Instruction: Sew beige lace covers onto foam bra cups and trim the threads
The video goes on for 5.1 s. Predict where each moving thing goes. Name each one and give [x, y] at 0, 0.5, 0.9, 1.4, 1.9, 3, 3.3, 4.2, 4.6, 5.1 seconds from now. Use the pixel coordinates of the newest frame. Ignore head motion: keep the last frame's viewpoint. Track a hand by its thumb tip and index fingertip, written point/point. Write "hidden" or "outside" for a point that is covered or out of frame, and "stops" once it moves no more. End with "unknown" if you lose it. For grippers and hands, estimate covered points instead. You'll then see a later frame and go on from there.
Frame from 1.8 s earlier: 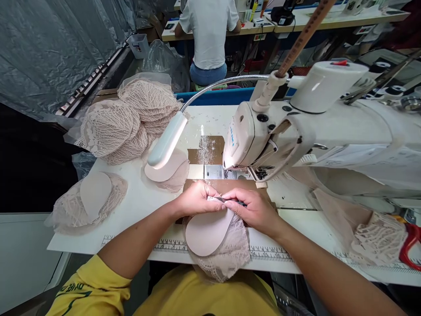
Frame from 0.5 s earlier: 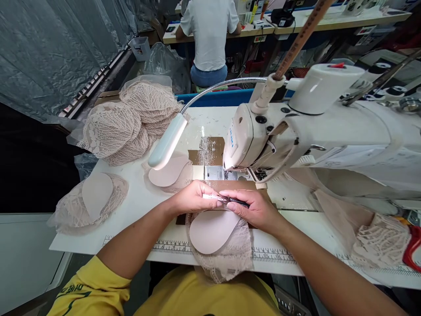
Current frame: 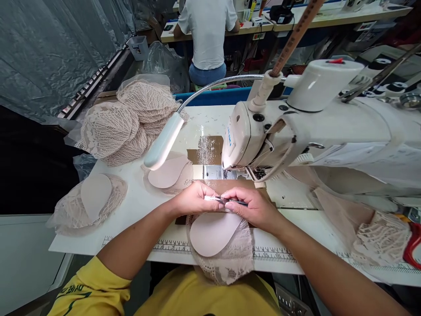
black thread snips: [230, 201] [228, 200] [237, 202] [236, 202] [231, 204] [228, 204] [243, 198] [246, 206] [225, 192] [219, 192]
foam bra cup with beige lace: [220, 240] [219, 246] [225, 242] [225, 242] [224, 242] [224, 244] [225, 246] [236, 243] stops
foam bra cup with beige lace: [169, 174] [169, 174] [169, 174] [169, 174] [169, 174] [169, 174] [169, 174] [171, 198] [176, 208] [179, 212]
left hand: [227, 208]/[222, 211] [228, 212]/[226, 212] [200, 220]/[198, 216] [228, 209]/[225, 208] [226, 210]/[226, 210] [229, 211]/[208, 217] [208, 206]/[199, 207] [177, 171]/[178, 171] [188, 173]/[187, 174] [186, 179]/[194, 175]
right hand: [226, 203]/[221, 200] [221, 207]/[217, 188] [228, 205]/[228, 209] [228, 205]/[224, 200] [227, 208]/[220, 202] [225, 204]/[221, 207] [232, 202]/[229, 188] [246, 209]/[235, 210] [215, 199]/[210, 180] [209, 196]/[206, 196]

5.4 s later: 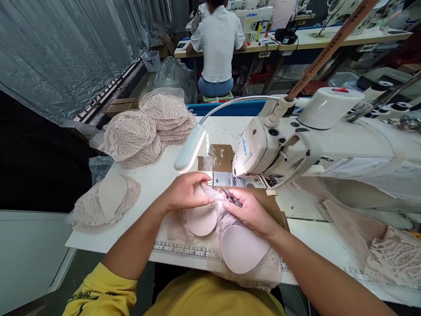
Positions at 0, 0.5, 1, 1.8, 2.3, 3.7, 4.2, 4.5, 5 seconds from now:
foam bra cup with beige lace: [199, 216] [197, 229] [197, 232] [198, 232] [200, 221] [201, 225] stops
left hand: [211, 199]/[211, 183] [221, 204]/[214, 206] [222, 208]/[211, 211] [220, 212]/[211, 215] [216, 193]/[212, 199] [221, 204]/[212, 209] [222, 204]/[209, 209] [220, 200]/[217, 205] [220, 201]/[215, 207]
right hand: [223, 200]/[218, 200] [227, 197]/[218, 188] [226, 206]/[221, 204] [225, 208]/[221, 200] [222, 199]/[227, 204] [226, 202]/[222, 199] stops

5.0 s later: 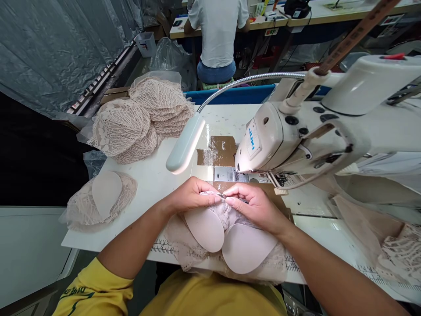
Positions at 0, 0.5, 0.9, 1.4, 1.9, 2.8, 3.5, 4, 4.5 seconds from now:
left hand: [222, 200]/[216, 206] [222, 201]/[219, 205] [222, 203]/[216, 205] [211, 200]/[205, 200] [222, 198]/[222, 198] [224, 203]/[219, 207] [216, 196]/[215, 195] [219, 201]/[220, 203] [222, 204]/[213, 210]

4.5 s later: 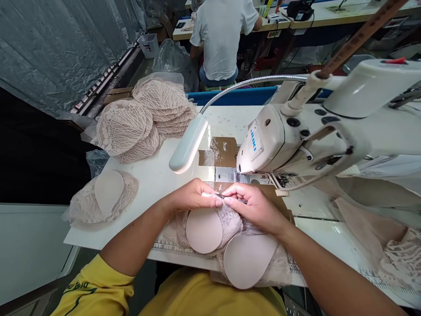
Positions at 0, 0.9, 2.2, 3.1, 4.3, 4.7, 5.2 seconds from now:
black thread snips: [228, 197] [231, 197] [230, 196] [287, 242] [175, 163] [408, 243] outside
foam bra cup with beige lace: [253, 259] [253, 259] [253, 259] [252, 270] [106, 134] hidden hidden
foam bra cup with beige lace: [205, 228] [209, 231] [212, 228] [206, 224] [119, 129] hidden hidden
foam bra cup with beige lace and mesh: [366, 224] [366, 224] [366, 224] [366, 224] [366, 224] [366, 224] [293, 200]
foam bra cup with beige lace: [403, 258] [403, 258] [403, 258] [403, 258] [403, 258] outside [336, 278]
left hand: [223, 204]/[214, 211] [222, 191]/[215, 206] [223, 200]/[218, 205] [213, 201]/[211, 200] [141, 135]/[133, 113] [155, 163]/[154, 143] [331, 310]/[305, 271]
right hand: [225, 199]/[222, 199] [220, 200]/[219, 201] [225, 200]/[221, 195] [271, 249]/[278, 252] [187, 170]/[176, 165] [371, 236]/[372, 225] [327, 289]/[324, 280]

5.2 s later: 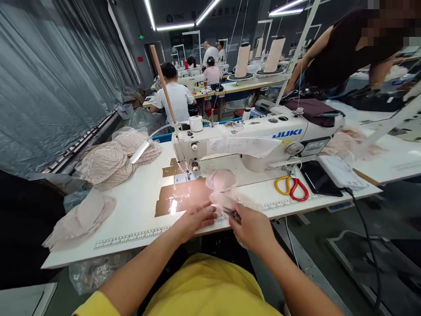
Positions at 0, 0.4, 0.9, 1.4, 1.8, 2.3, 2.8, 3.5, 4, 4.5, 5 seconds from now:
black thread snips: [235, 216] [229, 221] [207, 217] [197, 219] [194, 224] [192, 224] [247, 193] stops
foam bra cup with beige lace and mesh: [221, 182] [213, 198] [213, 198] [213, 198] [213, 198] [213, 198] [213, 198] [196, 205] [146, 206] stops
foam bra cup with beige lace: [230, 205] [209, 227] [191, 227] [183, 231] [174, 233] [172, 235] [173, 236] [218, 223] [197, 222] [176, 222] [163, 265]
left hand: [213, 207]/[216, 206] [207, 209]/[211, 206] [192, 214]/[193, 215] [186, 221]/[191, 222] [180, 223]/[183, 225] [179, 227]/[181, 234] [181, 224]/[184, 229] [196, 223]/[196, 215] [171, 223]/[169, 198] [160, 227]/[166, 229] [169, 263]/[179, 212]
right hand: [234, 216]/[234, 214] [221, 224]/[216, 217] [206, 217]/[199, 219] [201, 221]/[199, 229] [193, 227]/[191, 232] [191, 226]/[190, 232] [216, 212]/[213, 203] [226, 212]/[223, 209] unknown

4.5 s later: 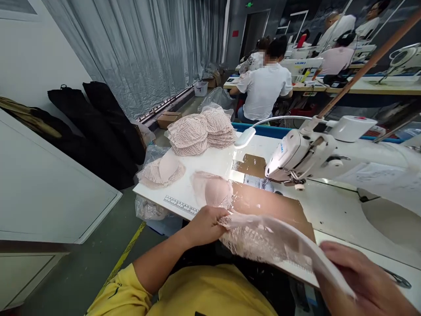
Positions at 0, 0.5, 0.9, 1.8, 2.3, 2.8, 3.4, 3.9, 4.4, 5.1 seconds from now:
foam bra cup with beige lace and mesh: [213, 190] [213, 190] [213, 190] [213, 190] [219, 178] [228, 166] stops
foam bra cup with beige lace: [270, 244] [247, 290] [256, 262] [261, 236] [277, 222] [267, 209] [262, 210] [260, 222] stops
left hand: [234, 227]/[236, 232] [251, 285]/[264, 228] [252, 232]/[255, 231] [266, 217]/[245, 222] [225, 194]/[229, 189] [265, 218]/[271, 209] [269, 235]/[270, 216] [250, 225]/[257, 191] [253, 219]/[254, 216] [263, 207]/[259, 215]
right hand: [313, 261]/[318, 252] [257, 290]/[252, 290] [259, 250]/[253, 232] [271, 229]/[266, 242] [292, 218]/[282, 218] [280, 211]/[274, 213] [273, 212]/[270, 212] [260, 222]/[265, 230] [261, 213]/[265, 223] [267, 208]/[267, 217]

